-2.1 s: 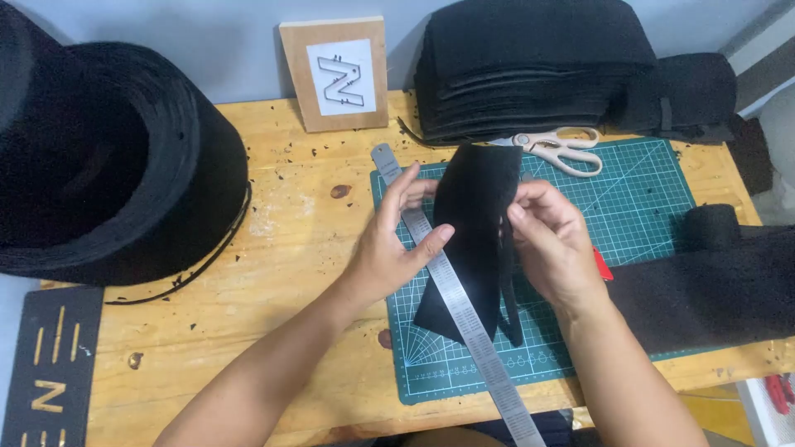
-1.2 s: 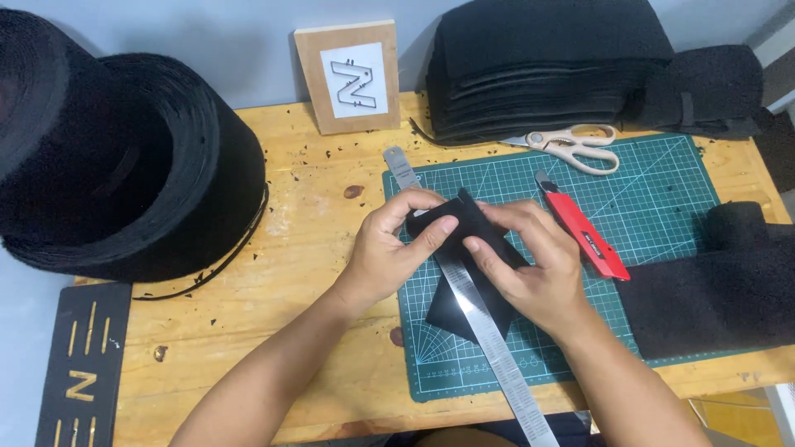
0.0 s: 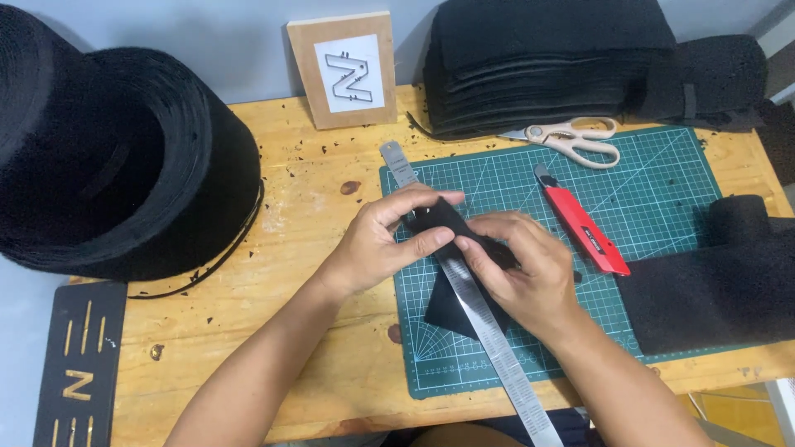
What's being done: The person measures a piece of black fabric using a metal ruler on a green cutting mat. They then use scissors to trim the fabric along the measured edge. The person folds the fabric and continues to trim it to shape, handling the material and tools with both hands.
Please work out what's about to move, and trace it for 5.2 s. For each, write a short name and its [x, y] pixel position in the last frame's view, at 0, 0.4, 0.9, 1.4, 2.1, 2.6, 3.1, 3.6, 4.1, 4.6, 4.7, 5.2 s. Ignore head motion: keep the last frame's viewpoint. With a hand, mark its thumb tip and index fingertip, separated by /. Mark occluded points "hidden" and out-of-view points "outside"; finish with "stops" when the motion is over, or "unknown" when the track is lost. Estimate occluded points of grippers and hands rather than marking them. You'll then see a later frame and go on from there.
black fabric piece: [460, 242] [457, 249] [447, 234] [444, 228] [530, 174] [471, 218] [462, 216] [437, 215] [445, 217] [432, 227] [432, 227] [437, 232]
metal ruler: [468, 298] [468, 299] [467, 295] [458, 281] [460, 286] [496, 359] stops
left hand: [450, 234]/[457, 209] [451, 237]/[454, 222] [414, 195]/[420, 187] [404, 183]/[409, 171] [448, 232]/[440, 225] [454, 209]/[444, 190] [439, 208]/[437, 186] [425, 211]/[425, 186] [442, 219]/[443, 193] [431, 215]/[431, 184] [429, 215]/[429, 184] [426, 219]/[458, 196]
right hand: [461, 240]/[467, 227] [461, 241]/[462, 238] [461, 243]/[473, 218] [467, 241]/[473, 231] [567, 204]/[585, 203] [497, 205]/[510, 189] [507, 211]/[500, 183] [477, 233]/[480, 199] [464, 229]/[481, 204] [539, 193]/[543, 184] [577, 189]/[580, 173] [589, 179]/[581, 137]

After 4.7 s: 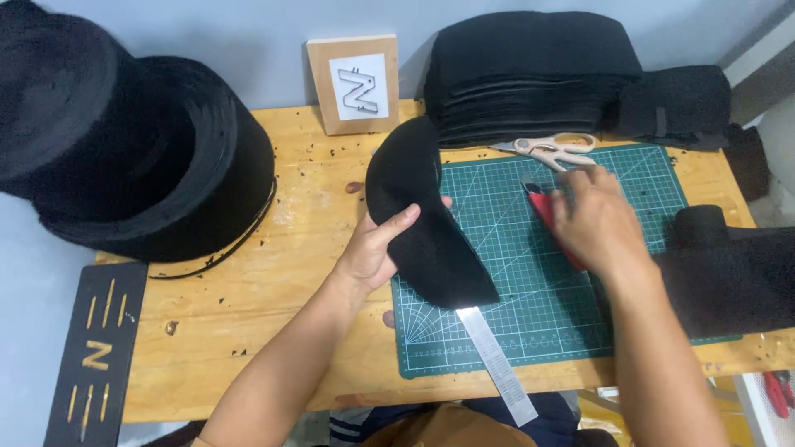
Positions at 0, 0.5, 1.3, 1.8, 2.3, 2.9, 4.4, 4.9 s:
black fabric piece: [425, 217] [429, 223] [435, 232] [436, 233] [436, 231] [435, 232] [448, 261] [455, 259]
beige-handled scissors: [544, 149] [540, 147] [540, 157] [550, 159] [525, 327] [498, 331] [492, 295] [500, 286]
left hand: [422, 207]/[423, 180] [420, 209]/[449, 193] [422, 207]/[455, 196] [425, 211]/[456, 196] [426, 209]/[457, 197] [427, 213]/[455, 199] [432, 220]/[441, 205] [446, 233]/[426, 265]
right hand: [557, 194]/[561, 181] [570, 187]/[564, 150] [552, 183]/[561, 152] [584, 192]/[576, 163] [590, 397]/[545, 335] [544, 402]/[520, 332] [524, 357]/[501, 304] [515, 347]/[497, 292]

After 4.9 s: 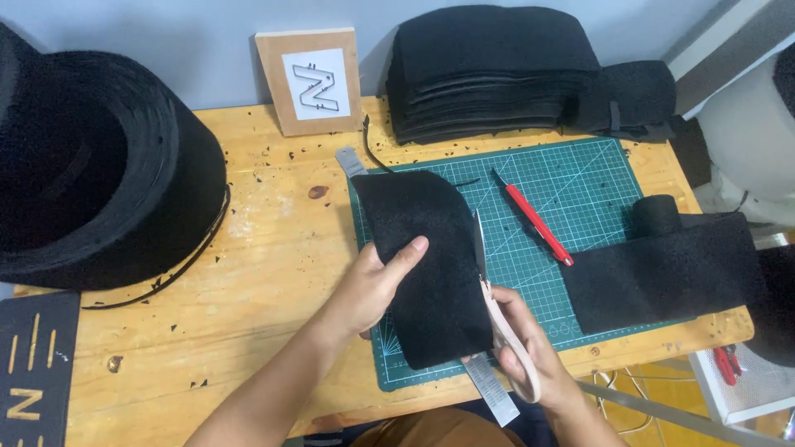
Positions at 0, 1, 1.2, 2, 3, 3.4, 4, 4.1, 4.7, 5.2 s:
black fabric piece: [432, 267] [435, 274] [434, 275] [436, 283] [432, 278] [430, 279] [429, 282] [429, 281] [447, 292] [445, 293]
left hand: [422, 240]/[402, 275] [435, 252]/[431, 225] [436, 253]/[430, 225] [436, 255]/[435, 242] [437, 258]/[437, 246] [437, 259]/[439, 251] [437, 257]/[438, 251] [437, 256]/[439, 249] [438, 281]/[453, 258] [439, 277]/[439, 269]
right hand: [500, 355]/[476, 296] [500, 349]/[471, 296] [497, 351]/[470, 297] [497, 346]/[473, 298] [496, 346]/[469, 300] [495, 347]/[471, 298] [489, 347]/[469, 299] [490, 344]/[471, 298] [497, 339]/[476, 293] [509, 339]/[479, 289]

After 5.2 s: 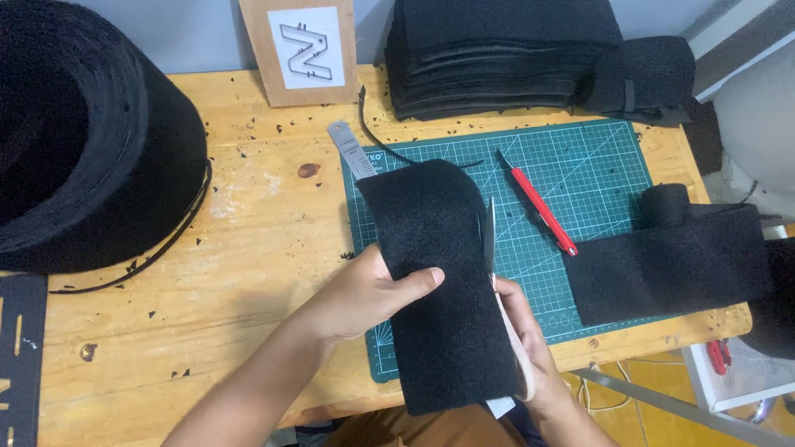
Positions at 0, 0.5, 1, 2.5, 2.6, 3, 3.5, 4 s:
left hand: [439, 270]/[438, 259] [418, 285]/[434, 251] [438, 274]/[439, 258] [440, 278]/[444, 270] [441, 279]/[445, 261] [440, 280]/[445, 266] [442, 283]/[447, 265] [445, 284]/[449, 270]
right hand: [511, 336]/[479, 280] [509, 340]/[480, 283] [514, 342]/[480, 285] [494, 342]/[483, 283] [515, 348]/[485, 285] [518, 338]/[483, 282] [515, 335]/[483, 281] [495, 334]/[485, 281]

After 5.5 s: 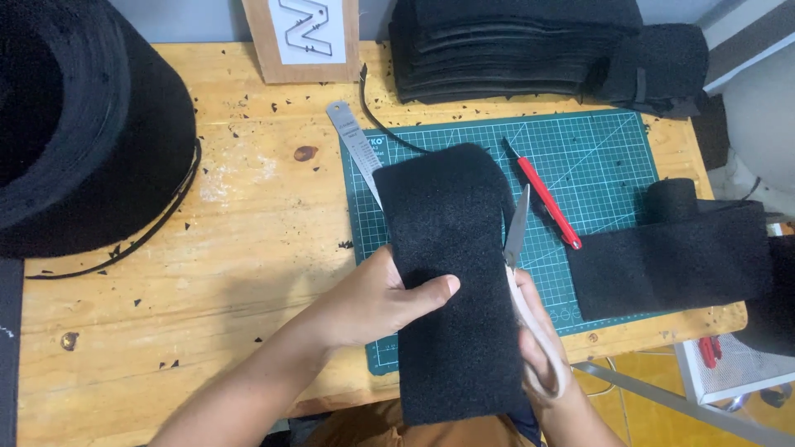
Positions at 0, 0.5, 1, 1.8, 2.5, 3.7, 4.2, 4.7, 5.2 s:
black fabric piece: [455, 283] [457, 282] [457, 282] [458, 282] [465, 283] [448, 253] [440, 250] [429, 251] [438, 267]
beige-handled scissors: [518, 293] [517, 295] [513, 283] [514, 275] [520, 281] [527, 282] [513, 292] [512, 324] [512, 301]
left hand: [454, 280]/[463, 259] [457, 283]/[463, 262] [457, 282]/[463, 259] [460, 284]/[468, 272] [465, 292]/[471, 271] [400, 208]/[451, 221] [435, 200]/[441, 183] [419, 206]/[426, 188] [438, 233]/[447, 203]
right hand: [522, 335]/[491, 271] [516, 340]/[490, 277] [521, 327]/[495, 272] [506, 329]/[499, 269] [537, 320]/[503, 267] [539, 322]/[505, 279] [514, 333]/[498, 276] [515, 367]/[499, 299] [507, 345]/[489, 279]

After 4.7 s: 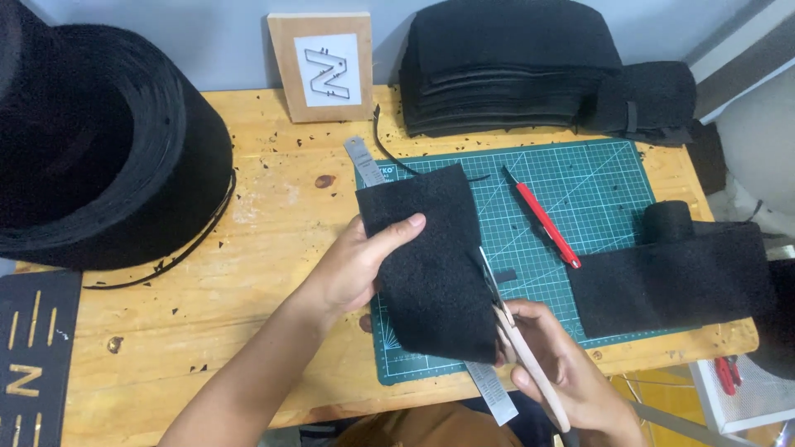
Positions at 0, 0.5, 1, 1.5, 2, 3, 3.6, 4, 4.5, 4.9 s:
black fabric piece: [431, 263] [439, 277] [443, 285] [446, 289] [448, 298] [442, 287] [442, 290] stops
beige-handled scissors: [511, 333] [508, 310] [512, 304] [513, 304] [513, 306] [505, 312] stops
left hand: [421, 223]/[429, 208] [437, 245]/[448, 221] [443, 250]/[451, 240] [445, 253]/[453, 259] [444, 258]/[455, 251] [456, 256]/[456, 251] [456, 257]/[456, 250] [462, 262]/[457, 262] stops
right hand: [512, 372]/[499, 311] [503, 349]/[488, 291] [507, 339]/[484, 284] [510, 342]/[481, 285] [520, 342]/[484, 294] [501, 347]/[479, 293] [500, 346]/[480, 291] [505, 346]/[484, 292] stops

